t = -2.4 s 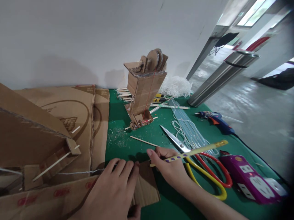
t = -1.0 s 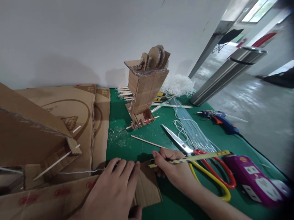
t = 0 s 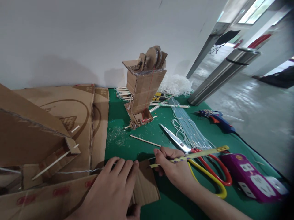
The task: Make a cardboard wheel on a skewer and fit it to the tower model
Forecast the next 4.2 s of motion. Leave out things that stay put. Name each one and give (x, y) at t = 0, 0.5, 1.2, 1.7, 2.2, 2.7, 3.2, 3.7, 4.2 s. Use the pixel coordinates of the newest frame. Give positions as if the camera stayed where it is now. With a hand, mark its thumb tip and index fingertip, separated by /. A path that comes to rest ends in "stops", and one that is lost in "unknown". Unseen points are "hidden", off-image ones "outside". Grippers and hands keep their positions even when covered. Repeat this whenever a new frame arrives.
yellow pencil with blue dots: (190, 156) (193, 155) (193, 155) (193, 155) (192, 153) (191, 153) (192, 153) (195, 151) (190, 157)
left hand: (138, 201)/(136, 164) (138, 201)/(136, 164) (139, 201)/(137, 164) (139, 203)/(136, 165) (139, 202)/(137, 164) (138, 203)/(136, 164) (138, 202)/(136, 164) (144, 206)/(140, 172) (140, 199)/(142, 179)
right hand: (152, 149)/(164, 166) (155, 147)/(167, 164) (155, 143)/(164, 162) (149, 147)/(156, 164) (150, 146)/(163, 163) (151, 147)/(165, 163) (152, 147)/(165, 162) (153, 145)/(164, 163) (147, 149)/(161, 163)

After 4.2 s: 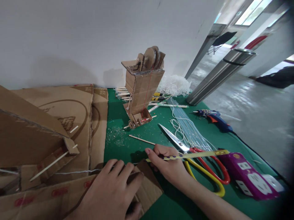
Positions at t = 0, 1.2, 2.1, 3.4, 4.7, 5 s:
left hand: (139, 199)/(141, 179) (137, 198)/(140, 180) (143, 198)/(142, 194) (143, 199)/(144, 193) (151, 212)/(151, 210) (151, 211)/(151, 210)

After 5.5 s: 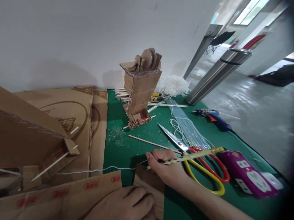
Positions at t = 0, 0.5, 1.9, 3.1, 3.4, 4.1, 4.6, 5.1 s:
yellow pencil with blue dots: (186, 158) (184, 159) (224, 203) (202, 172) (201, 170) (202, 173) (199, 171) (197, 176)
small square cardboard piece: (150, 188) (150, 188) (165, 185) (162, 189) stops
left hand: (151, 212)/(152, 209) (151, 212)/(152, 210) (149, 204)/(148, 191) (149, 203)/(149, 189) (150, 203)/(149, 189) (149, 204)/(148, 189) (149, 203)/(147, 190) (149, 204)/(147, 192)
right hand: (146, 154)/(163, 168) (145, 155)/(162, 170) (184, 173)/(162, 179) (156, 163)/(173, 181) (156, 163)/(174, 181) (156, 164)/(175, 182) (154, 165)/(173, 183) (151, 170)/(171, 187)

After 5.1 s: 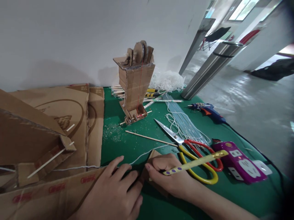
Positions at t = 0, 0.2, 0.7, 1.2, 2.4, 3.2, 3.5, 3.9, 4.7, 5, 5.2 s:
yellow pencil with blue dots: (189, 165) (188, 164) (192, 160) (194, 164) (188, 162) (194, 166) (194, 168) (194, 168) (189, 165) (187, 162) (186, 162)
left hand: (145, 194)/(143, 184) (146, 195)/(143, 184) (145, 193)/(143, 183) (145, 193)/(145, 181) (145, 195)/(143, 184) (149, 211)/(150, 187) (146, 210)/(150, 186) stops
right hand: (147, 163)/(166, 177) (147, 163)/(166, 177) (149, 159)/(167, 175) (149, 155)/(165, 172) (148, 161)/(166, 176) (153, 154)/(156, 176) (149, 157)/(168, 174) stops

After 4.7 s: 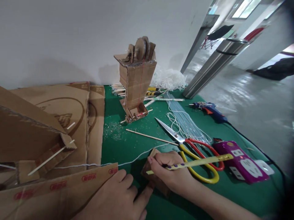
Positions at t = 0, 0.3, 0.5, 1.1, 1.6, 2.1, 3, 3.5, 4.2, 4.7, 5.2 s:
yellow pencil with blue dots: (190, 164) (189, 161) (188, 161) (188, 162) (193, 165) (197, 166) (194, 166) (196, 167) (198, 167) (196, 166) (196, 162)
right hand: (149, 157)/(168, 174) (150, 156)/(167, 175) (150, 156)/(168, 175) (149, 157)/(167, 176) (150, 155)/(166, 172) (151, 154)/(167, 171) (150, 155)/(166, 172) (150, 154)/(166, 172) (153, 154)/(169, 172) (151, 153)/(169, 170) (152, 151)/(169, 169)

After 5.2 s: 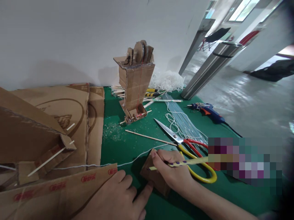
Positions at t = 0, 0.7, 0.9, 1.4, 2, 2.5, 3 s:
yellow pencil with blue dots: (193, 161) (192, 160) (192, 160) (189, 162) (198, 155) (156, 135) (136, 137)
left hand: (145, 207)/(149, 184) (145, 207)/(150, 185) (145, 208)/(150, 185) (144, 207)/(150, 184) (145, 209)/(150, 186) (150, 214)/(146, 173) (171, 212)/(159, 173)
right hand: (151, 151)/(168, 169) (152, 152)/(169, 169) (152, 153)/(169, 170) (150, 157)/(169, 174) (159, 146)/(164, 168) (163, 148)/(162, 143) (144, 142)/(143, 140)

